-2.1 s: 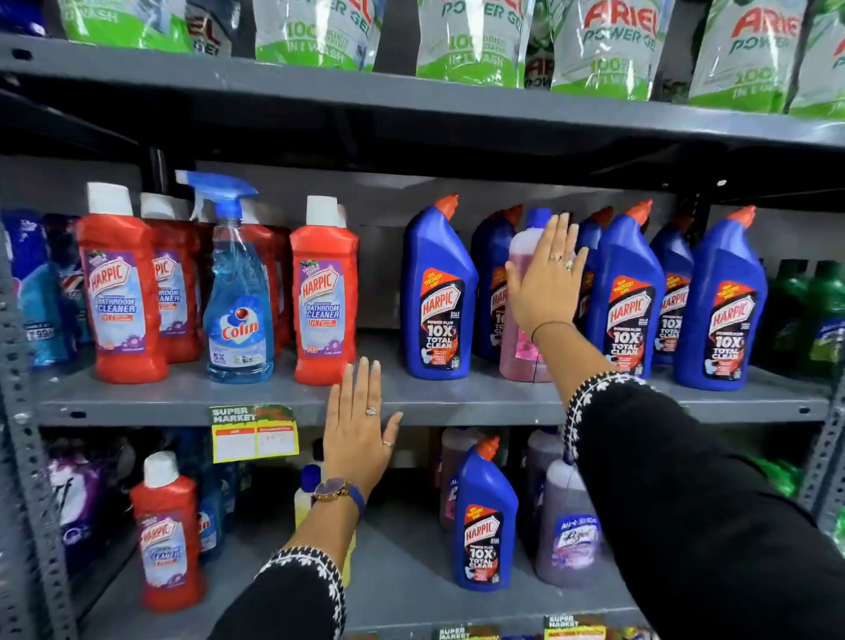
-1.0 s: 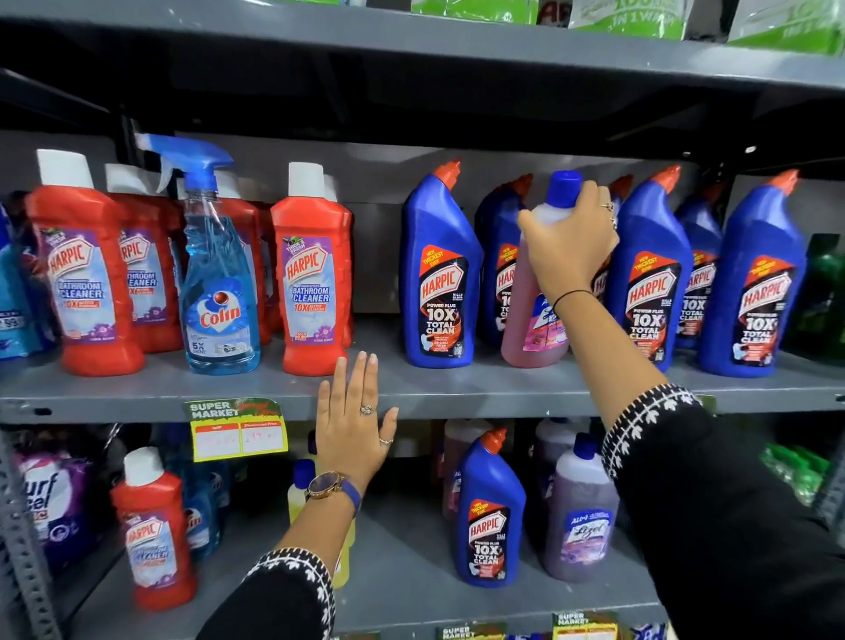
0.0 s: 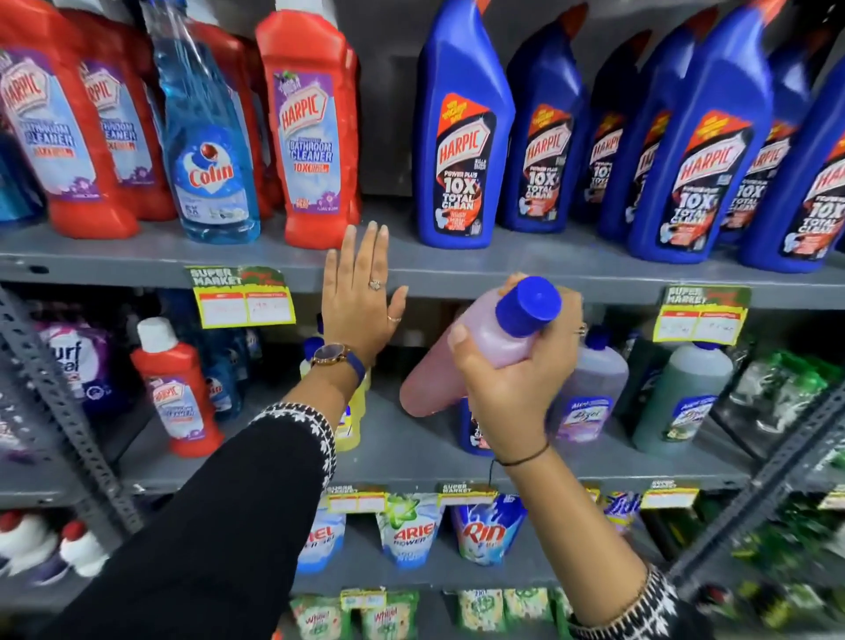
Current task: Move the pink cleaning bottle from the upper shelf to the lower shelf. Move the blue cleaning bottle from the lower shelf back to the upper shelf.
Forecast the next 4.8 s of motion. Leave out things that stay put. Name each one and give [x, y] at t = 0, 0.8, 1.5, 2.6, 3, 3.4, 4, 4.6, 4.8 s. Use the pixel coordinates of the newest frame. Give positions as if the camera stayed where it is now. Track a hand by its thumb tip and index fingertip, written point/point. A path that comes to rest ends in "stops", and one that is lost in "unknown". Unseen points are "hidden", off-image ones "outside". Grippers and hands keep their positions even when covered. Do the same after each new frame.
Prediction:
pink Lizol bottle with blue cap: [470, 351] [409, 383] [408, 388] [416, 395] stops
blue Harpic bottle with orange cap: [474, 425] [474, 425] [474, 425] [476, 377] [488, 358] [541, 321] [587, 156] [588, 134] [577, 133]
right hand: [461, 321]/[508, 289] [395, 347]/[424, 344] [381, 348]/[417, 342] [463, 353]/[500, 353] [469, 330]/[508, 328] [510, 257]/[549, 252] [569, 10]/[606, 31] [561, 2]/[611, 21] [534, 83]/[631, 40]

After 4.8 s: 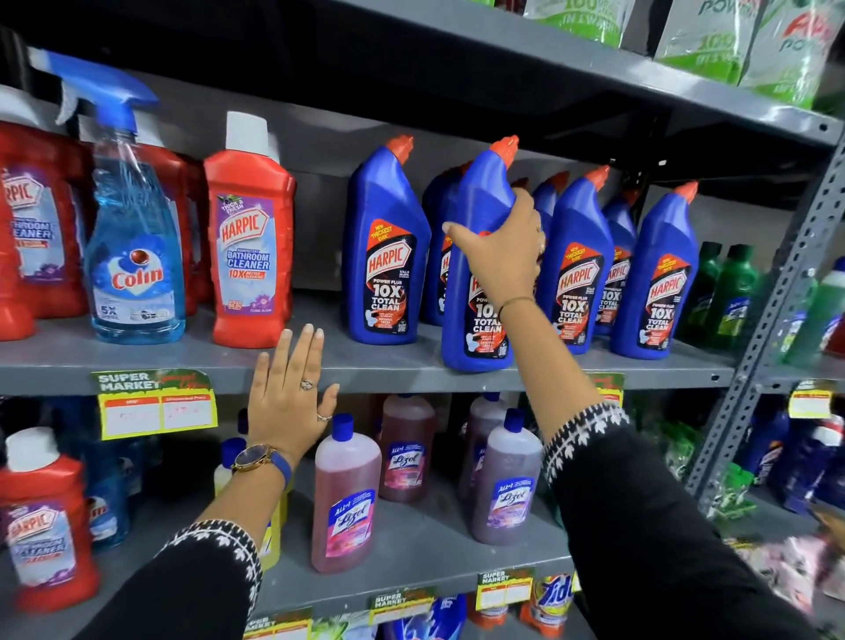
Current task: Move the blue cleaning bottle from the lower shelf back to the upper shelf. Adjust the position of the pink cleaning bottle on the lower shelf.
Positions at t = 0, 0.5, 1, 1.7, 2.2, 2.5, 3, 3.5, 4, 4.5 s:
pink Lizol bottle with blue cap: [345, 496] [345, 496] [345, 496] [345, 496] [339, 490] [349, 488] [419, 464] [421, 474] [423, 474] [428, 479]
blue Harpic bottle with orange cap: [479, 261] [491, 243] [485, 256] stops
left hand: [328, 370]/[312, 324] [328, 370]/[312, 324] [330, 369]/[310, 325] [328, 370]/[309, 326] [329, 370]/[311, 327] [330, 370]/[312, 327] [329, 369]/[311, 325] [330, 369]/[311, 325] [327, 371]/[309, 327] [295, 386]/[285, 326]
right hand: [444, 220]/[512, 196] [438, 299]/[530, 255] [434, 306]/[520, 265] [408, 395]/[483, 366] [299, 484]/[369, 432] [314, 478]/[375, 433] [392, 451]/[449, 423] [397, 463]/[449, 432] [397, 472]/[452, 431] [338, 546]/[382, 492]

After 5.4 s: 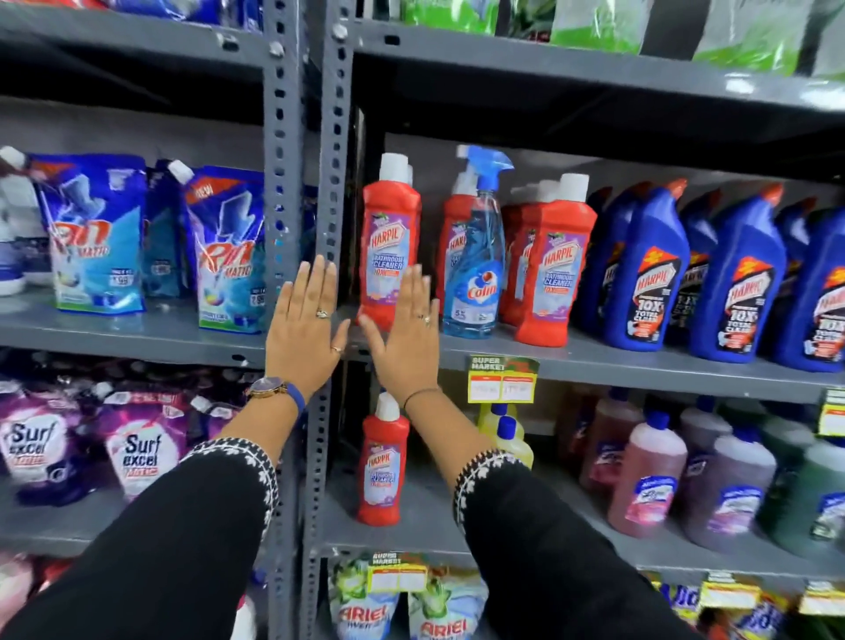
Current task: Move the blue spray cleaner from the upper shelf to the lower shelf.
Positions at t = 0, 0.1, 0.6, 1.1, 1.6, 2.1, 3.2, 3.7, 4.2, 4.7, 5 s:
blue Colin spray bottle: [477, 257] [477, 257] [475, 253] [472, 248] [461, 238] [433, 231] [413, 375] [410, 453] [435, 462] [437, 451] [435, 450]
left hand: [340, 317]/[324, 261] [339, 318]/[323, 261] [344, 324]/[323, 275] [344, 323]/[322, 277] [343, 325]/[323, 277] [344, 325]/[324, 276] [344, 324]/[320, 276] stops
right hand: [363, 313]/[411, 270] [383, 284]/[435, 248] [439, 285]/[505, 261] [438, 268]/[501, 263] [428, 258]/[487, 252] [404, 263]/[450, 239] [394, 398]/[428, 369] [386, 484]/[430, 442] [403, 479]/[453, 461] [408, 469]/[467, 468] [405, 471]/[467, 467]

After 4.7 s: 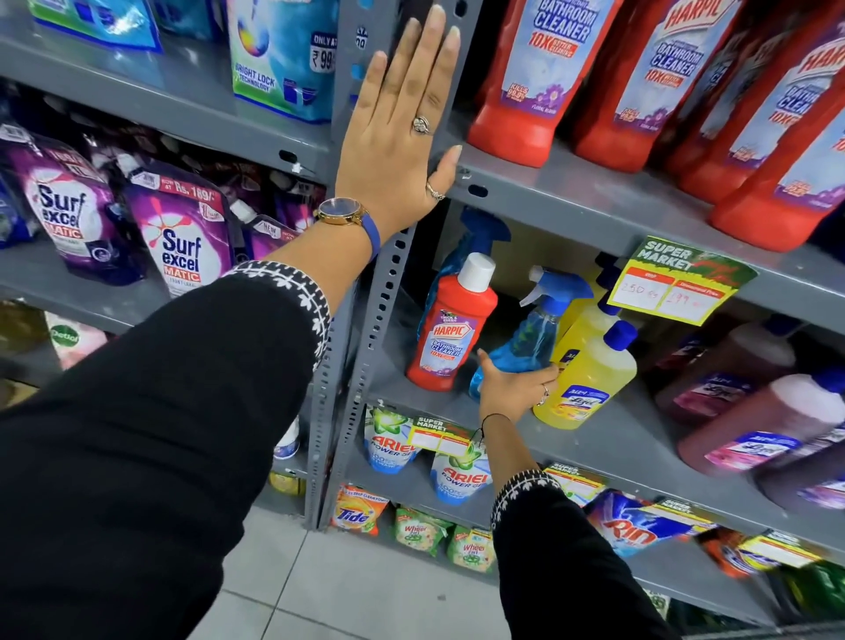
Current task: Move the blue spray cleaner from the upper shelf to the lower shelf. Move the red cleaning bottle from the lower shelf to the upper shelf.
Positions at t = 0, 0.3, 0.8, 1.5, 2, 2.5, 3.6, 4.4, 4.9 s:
red Harpic bottle with white cap: [452, 325] [452, 325] [452, 325] [455, 320] [454, 320] [532, 232] outside [715, 10] [724, 25]
left hand: [448, 129]/[431, 32] [447, 130]/[429, 31] [450, 129]/[430, 30] [448, 130]/[433, 31] [446, 137]/[438, 29] [450, 133]/[444, 23] stops
right hand: [477, 347]/[545, 362] [473, 348]/[546, 362] [474, 367]/[528, 371] [421, 314]/[488, 317] [418, 314]/[492, 306] [482, 216]/[592, 202] outside [601, 101]/[742, 80] [618, 109]/[754, 95]

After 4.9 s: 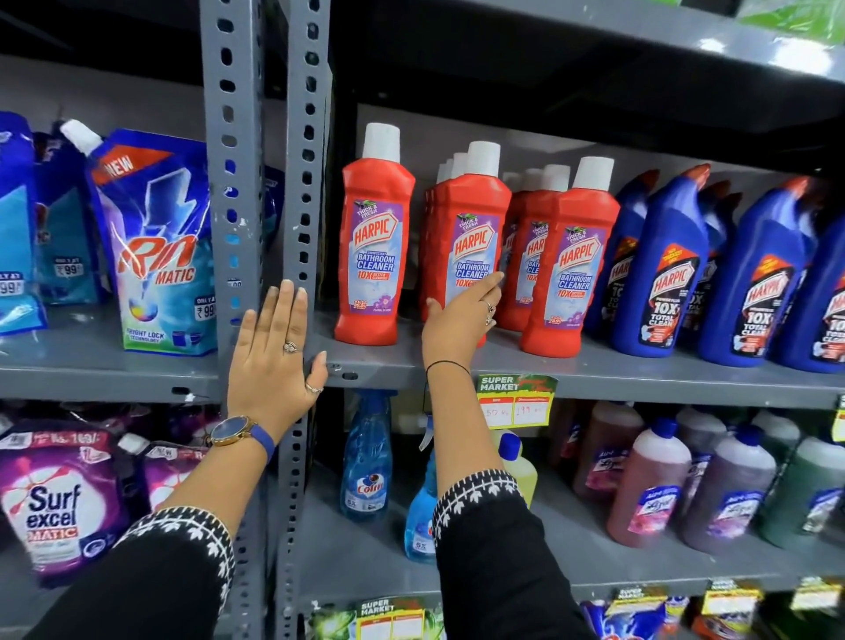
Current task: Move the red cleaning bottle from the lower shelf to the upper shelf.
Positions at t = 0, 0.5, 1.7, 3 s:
blue Colin spray bottle: [424, 501] [424, 501] [369, 488] [398, 493]
left hand: [318, 345]/[298, 283] [318, 344]/[296, 283] [317, 344]/[294, 285] [362, 457]/[329, 408]
right hand: [432, 297]/[504, 276] [348, 385]/[409, 342] [355, 483]/[390, 469] [514, 535]/[542, 484]

